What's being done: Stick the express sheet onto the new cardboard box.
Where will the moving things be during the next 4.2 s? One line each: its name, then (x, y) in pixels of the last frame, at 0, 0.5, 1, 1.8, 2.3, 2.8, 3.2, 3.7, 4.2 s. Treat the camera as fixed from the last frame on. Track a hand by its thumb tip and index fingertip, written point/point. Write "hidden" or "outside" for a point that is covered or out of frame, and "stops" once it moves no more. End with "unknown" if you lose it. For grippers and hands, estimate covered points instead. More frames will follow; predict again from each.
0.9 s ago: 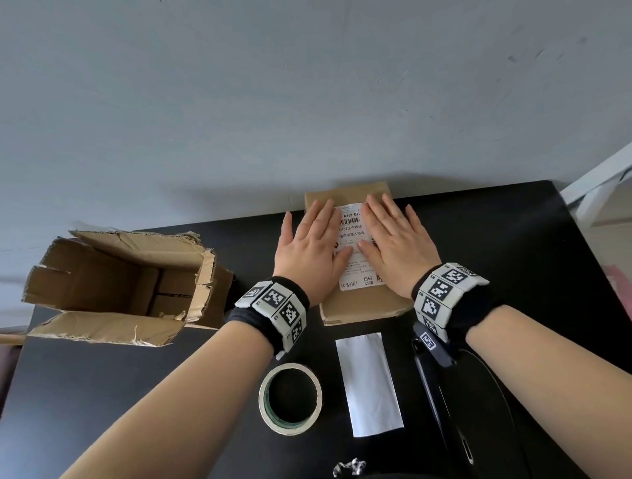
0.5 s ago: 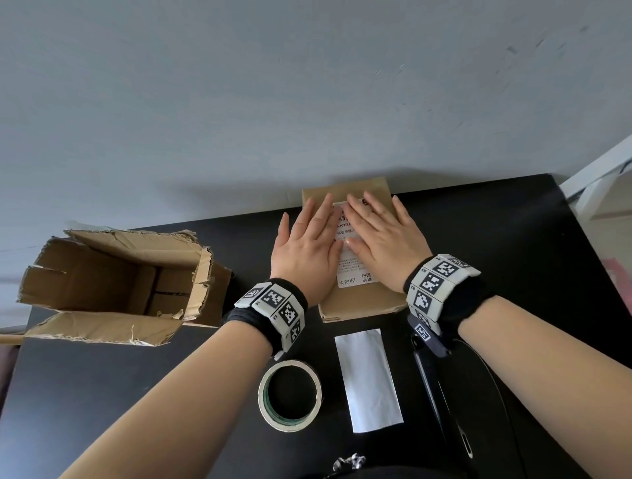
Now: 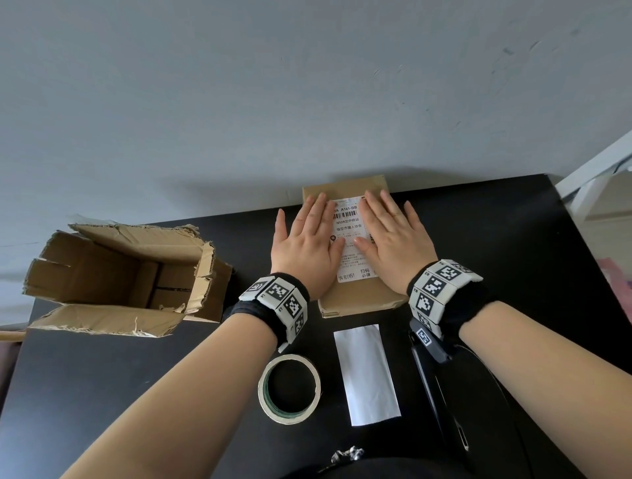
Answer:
left hand: (341, 233)/(330, 197) (350, 274)/(336, 230) (345, 267)/(338, 228) (350, 237)/(332, 196) (350, 250)/(333, 208) (344, 278)/(335, 237) (346, 317)/(350, 271) (322, 409)/(302, 320) (323, 414)/(315, 344)
right hand: (356, 237)/(361, 198) (358, 246)/(362, 207) (359, 285)/(357, 244) (357, 227)/(358, 190) (377, 264)/(375, 222) (356, 315)/(356, 267) (374, 317)/(369, 270) (359, 363)/(352, 327) (360, 394)/(359, 347)

